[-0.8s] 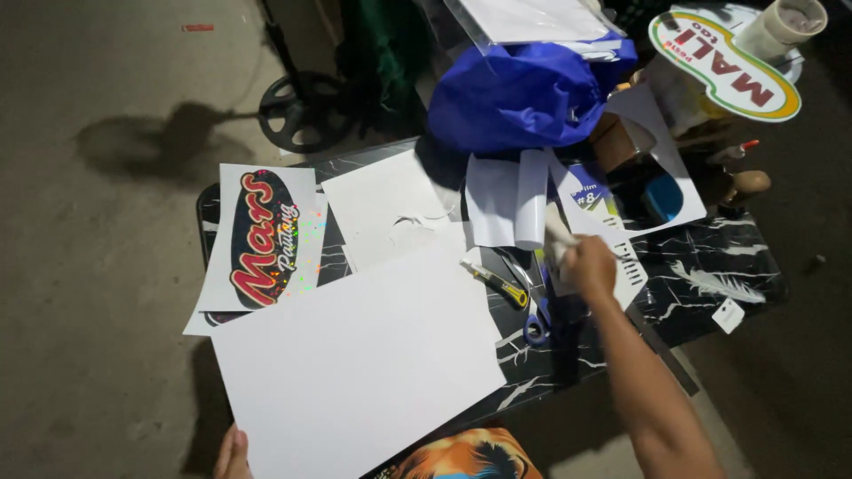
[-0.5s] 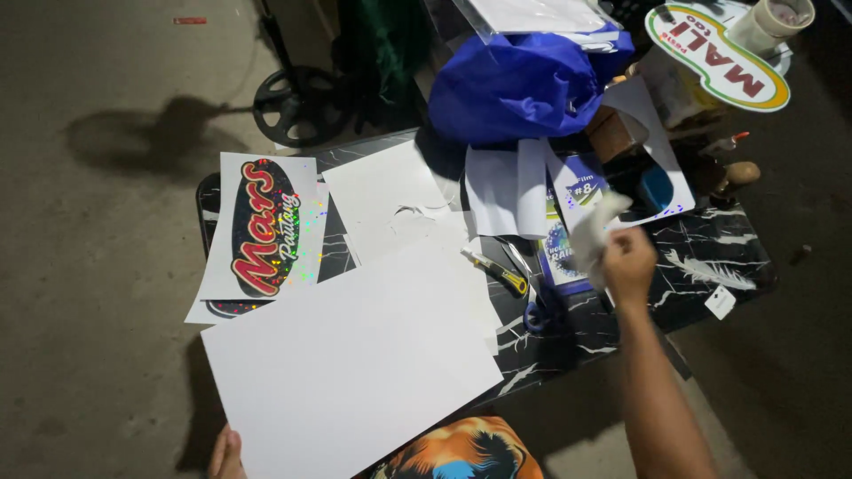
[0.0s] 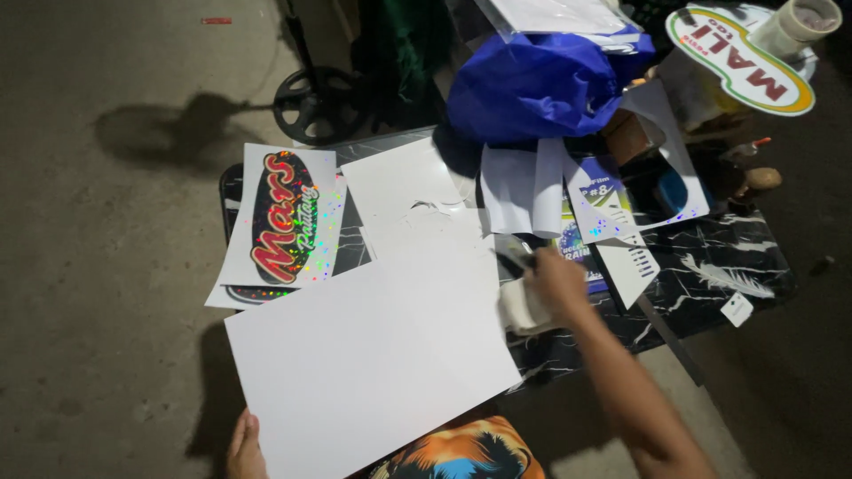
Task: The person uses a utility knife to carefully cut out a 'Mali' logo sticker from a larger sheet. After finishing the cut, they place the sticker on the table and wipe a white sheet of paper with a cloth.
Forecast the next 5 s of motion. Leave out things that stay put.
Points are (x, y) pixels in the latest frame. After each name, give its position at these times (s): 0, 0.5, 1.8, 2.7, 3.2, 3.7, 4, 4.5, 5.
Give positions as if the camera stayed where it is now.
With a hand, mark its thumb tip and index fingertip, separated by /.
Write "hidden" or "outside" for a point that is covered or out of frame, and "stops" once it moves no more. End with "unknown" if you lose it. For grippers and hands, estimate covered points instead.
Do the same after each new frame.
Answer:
large white paper sheet: (370, 349) (414, 346) (416, 334) stops
off-white wiping cloth: (524, 306) (524, 306) (317, 428) (399, 359) (327, 378) (490, 332) (430, 370) (361, 303) (312, 424)
yellow and black utility knife: (524, 265) (568, 247) (587, 265) stops
left hand: (251, 414)/(259, 404) (301, 389)/(310, 376) (320, 411)/(315, 388) (334, 420)/(321, 383) (332, 419)/(318, 387) (328, 413)/(315, 379) (327, 413)/(314, 379) (333, 415)/(319, 381) (327, 421)/(311, 389)
right hand: (529, 273)/(541, 265) (561, 254)/(564, 257) (365, 454)/(343, 405) (437, 381)/(422, 348) (361, 406)/(339, 365) (474, 353)/(483, 313) (454, 381)/(436, 349) (382, 318)/(380, 280) (389, 426)/(363, 395)

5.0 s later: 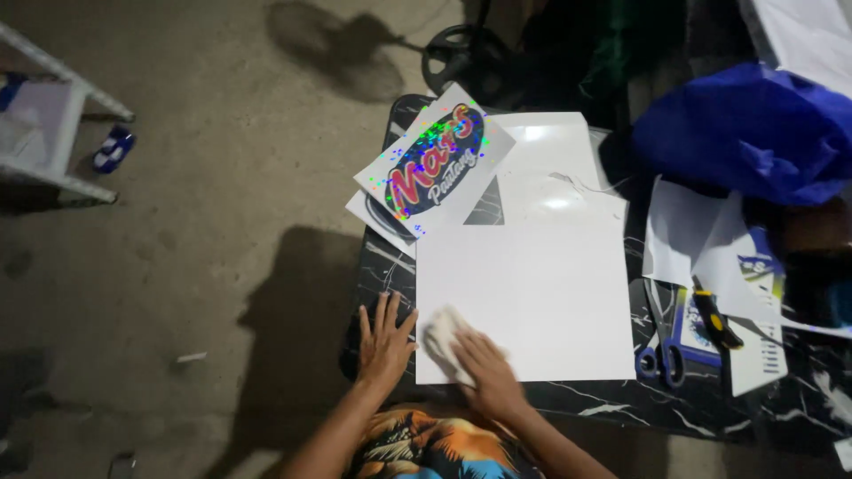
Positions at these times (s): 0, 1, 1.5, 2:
off-white wiping cloth: (446, 339) (484, 344) (488, 323) (691, 244)
left hand: (414, 347)/(411, 314) (415, 348)/(403, 310) (416, 348)/(411, 304) (355, 233)/(340, 228)
right hand: (466, 378)/(456, 339) (500, 366)/(503, 339) (508, 344)/(510, 323) (677, 267)/(706, 239)

